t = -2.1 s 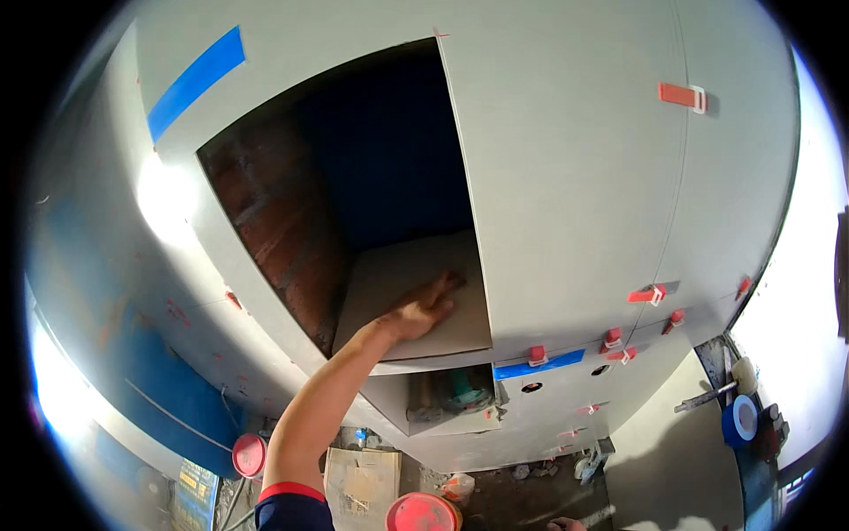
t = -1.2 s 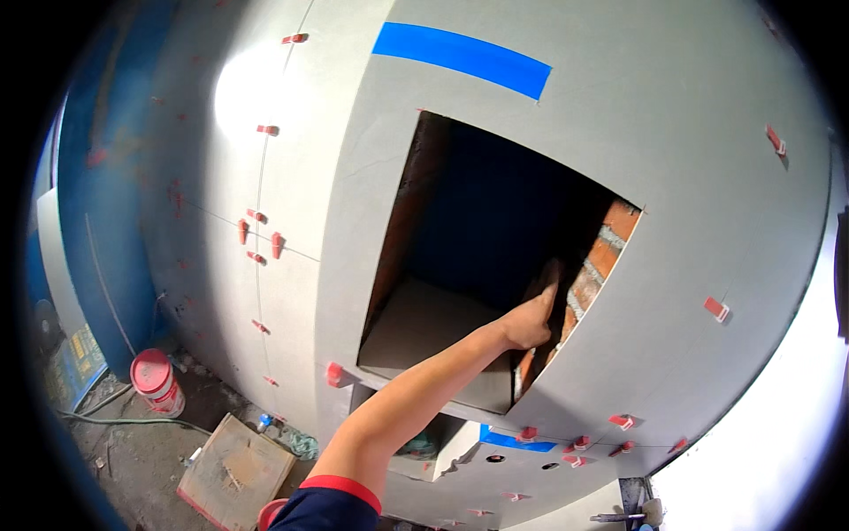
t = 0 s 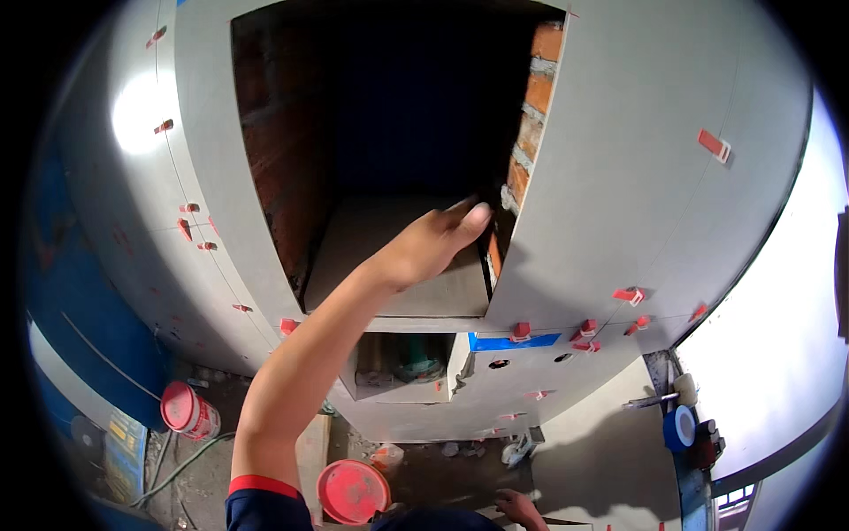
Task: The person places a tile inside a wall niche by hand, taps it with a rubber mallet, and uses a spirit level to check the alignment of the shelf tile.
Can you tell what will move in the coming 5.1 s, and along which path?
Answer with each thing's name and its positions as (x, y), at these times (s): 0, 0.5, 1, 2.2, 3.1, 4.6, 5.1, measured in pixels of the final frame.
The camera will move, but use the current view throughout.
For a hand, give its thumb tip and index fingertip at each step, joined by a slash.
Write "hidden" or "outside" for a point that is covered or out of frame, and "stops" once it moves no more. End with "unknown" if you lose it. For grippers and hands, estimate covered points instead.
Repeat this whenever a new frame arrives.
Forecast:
blue tape roll: (679, 427) (679, 427) (679, 427) (679, 427) (679, 427) (687, 424) (717, 521)
left hand: (496, 211)/(474, 211) (444, 361)/(422, 304) (386, 356)/(386, 320) outside outside (431, 457)/(429, 453) (499, 477)/(496, 467)
right hand: (499, 502)/(501, 494) (501, 504)/(501, 499) (503, 506)/(503, 500) (518, 487)/(519, 490) (542, 484)/(538, 473) (650, 436)/(666, 427) (692, 526)/(701, 525)

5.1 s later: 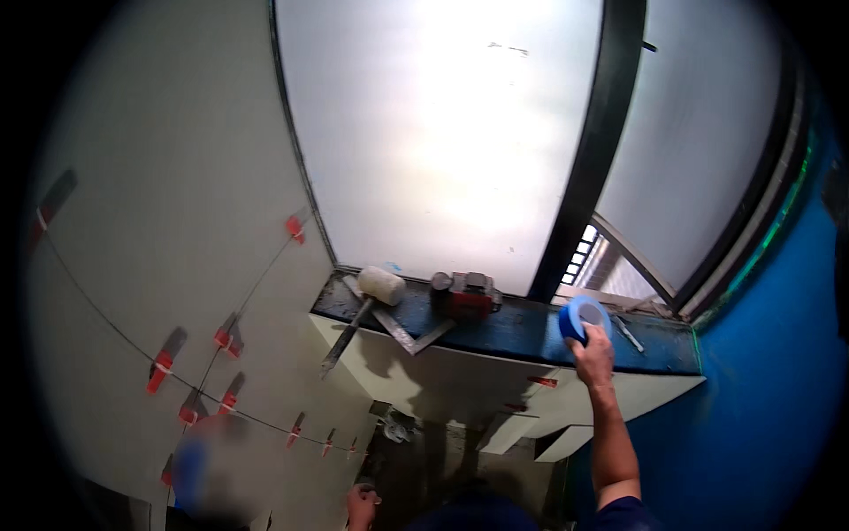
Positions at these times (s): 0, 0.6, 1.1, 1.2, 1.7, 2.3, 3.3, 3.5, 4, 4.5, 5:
metal L-shaped square: (395, 331) (386, 317) (367, 409) (344, 449) (147, 480) (149, 457) (149, 456) (147, 454) stops
left hand: (373, 492)/(366, 486) (321, 345)/(323, 342) (370, 371)/(363, 365) (376, 390)/(372, 386) outside outside outside/(274, 530) outside outside stops
right hand: (566, 344)/(575, 330) (420, 342)/(420, 339) (504, 444)/(493, 430) (458, 462)/(448, 450) (192, 521)/(185, 510) (167, 490)/(166, 480) (169, 491)/(160, 477) (167, 490)/(159, 476) (164, 490)/(156, 475) (161, 488)/(156, 474) (157, 487)/(152, 471)

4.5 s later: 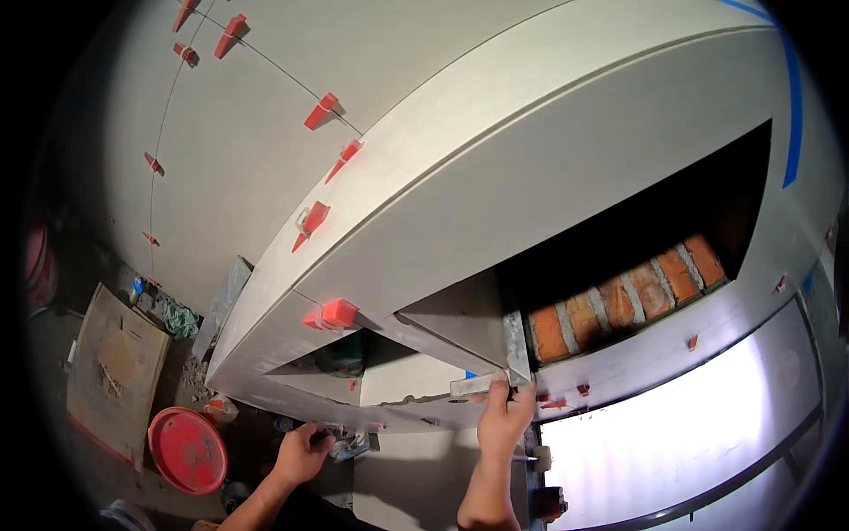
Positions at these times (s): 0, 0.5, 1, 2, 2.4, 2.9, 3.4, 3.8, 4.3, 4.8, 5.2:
white rubber mallet: (537, 458) (537, 458) (537, 458) (537, 458) (537, 458) (537, 458) (537, 458) (537, 458) (537, 458) (539, 458) (600, 472)
metal L-shaped square: (516, 348) (523, 350) (523, 349) (519, 349) (510, 344) (504, 349) (579, 496) (528, 520) (511, 501) hidden hidden
left hand: (332, 442)/(325, 435) (322, 432)/(314, 427) (323, 436)/(316, 427) (313, 432)/(307, 430) (310, 439)/(304, 437) (310, 439)/(306, 442) (294, 440)/(293, 429) (358, 460)/(349, 451) (360, 449)/(341, 430) (442, 368)/(459, 318) (438, 365)/(447, 314)
right hand: (501, 376)/(506, 367) (507, 375)/(513, 366) (505, 374)/(513, 367) (501, 375)/(507, 371) (495, 375)/(506, 364) (499, 388)/(512, 378) outside/(552, 530) outside (521, 523)/(520, 525) (522, 455)/(514, 459) (538, 499)/(525, 487)

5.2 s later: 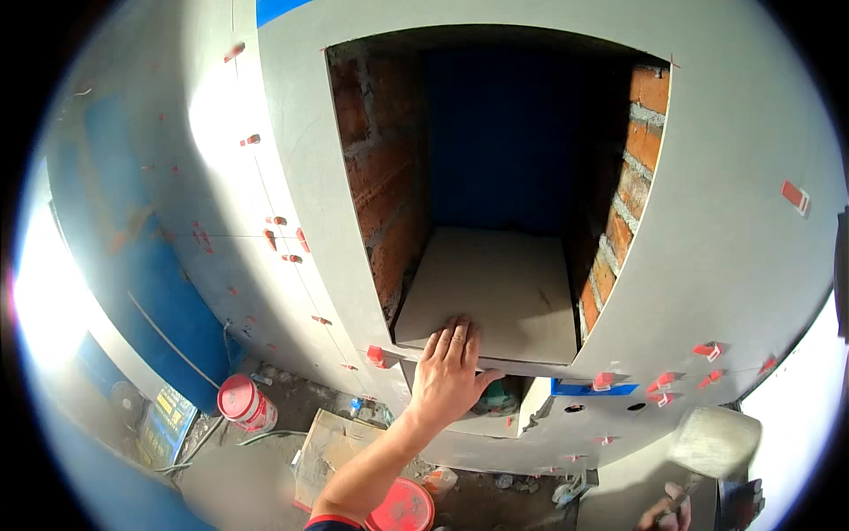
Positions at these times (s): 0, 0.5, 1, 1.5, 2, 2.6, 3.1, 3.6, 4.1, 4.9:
white rubber mallet: (707, 458) (462, 272) (490, 212) (494, 223) (500, 249) (500, 218) (495, 239) (501, 250) (483, 257) (493, 264)
left hand: (493, 371)/(470, 329) (504, 371)/(479, 327) (493, 375)/(475, 328) (491, 376)/(473, 329) (499, 374)/(491, 318) (488, 350)/(493, 316) (523, 382)/(496, 315) (518, 379)/(497, 317) (520, 374)/(499, 317) (506, 374)/(490, 317)
right hand: (669, 503)/(659, 489) (517, 314)/(520, 280) (511, 273)/(522, 266) (526, 274)/(529, 277) (524, 285)/(534, 284) (538, 269)/(537, 257) (536, 274)/(546, 271) (534, 283)/(547, 273) (523, 286)/(533, 271) (524, 302)/(532, 287)

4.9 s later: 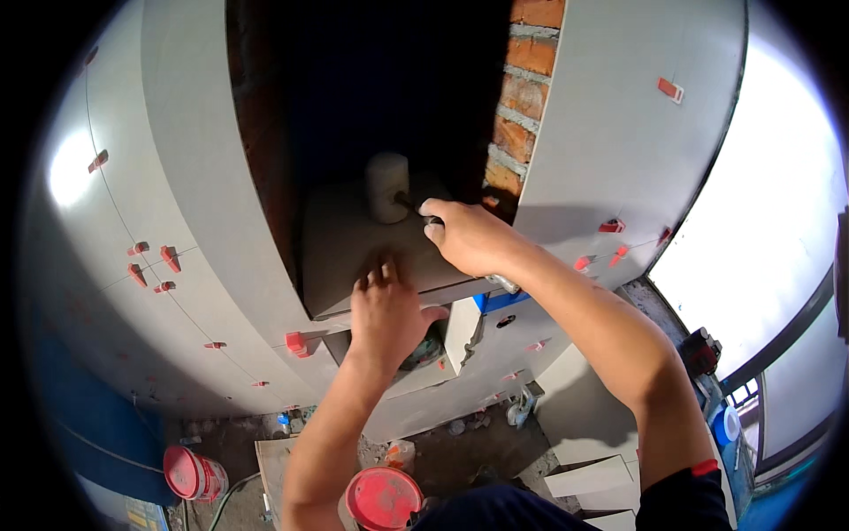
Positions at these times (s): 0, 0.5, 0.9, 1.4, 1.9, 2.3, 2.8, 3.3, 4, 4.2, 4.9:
white rubber mallet: (397, 195) (406, 201) (411, 208) (409, 197) (403, 202) (406, 198) (418, 167) (419, 188) (423, 186) (418, 192) (435, 207)
left hand: (435, 312)/(398, 260) (420, 303)/(386, 271) (417, 296)/(389, 280) (383, 263)/(347, 248) (382, 264)/(348, 244) (410, 257)/(374, 240) (417, 258)/(380, 256) (421, 259)/(384, 259) (413, 257)/(371, 255) stops
right hand: (432, 230)/(432, 216) (452, 231)/(443, 213) (455, 243)/(445, 226) (453, 231)/(443, 211) (447, 237)/(437, 220) (448, 227)/(437, 213) (444, 217)/(445, 203) (452, 224)/(449, 211) (467, 229)/(455, 215) (468, 236)/(455, 225) (492, 246)/(476, 228)

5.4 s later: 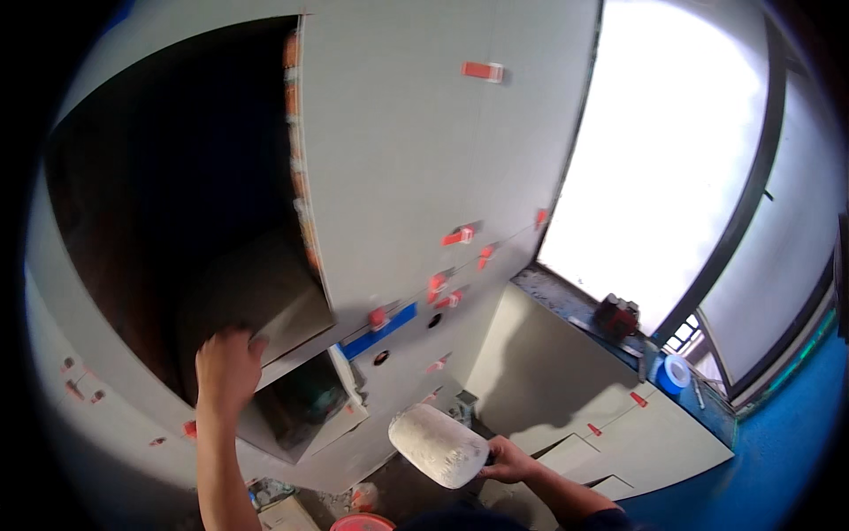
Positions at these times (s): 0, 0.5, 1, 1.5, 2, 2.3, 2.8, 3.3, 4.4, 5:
white rubber mallet: (444, 447) (564, 287) (567, 286) (532, 288) stops
metal L-shaped square: (634, 354) (634, 354) (634, 354) (606, 363) (627, 300) (528, 388) (366, 452) (345, 451) (344, 441) (322, 429)
left hand: (266, 346)/(253, 339) (325, 412)/(293, 375) (405, 482)/(386, 470) (393, 510)/(377, 505) (398, 499)/(389, 499) (397, 518)/(394, 523) (314, 452)/(294, 441) (303, 437)/(289, 419) (262, 405)/(252, 402) (271, 405)/(267, 405)
right hand: (470, 468)/(466, 460) (557, 329)/(559, 325) (567, 333)/(571, 326) (634, 374)/(638, 373) (643, 356)/(643, 353) (595, 389)/(588, 385) (432, 464)/(435, 460) (392, 476)/(388, 467) (367, 471)/(365, 458) (342, 453)/(339, 433)

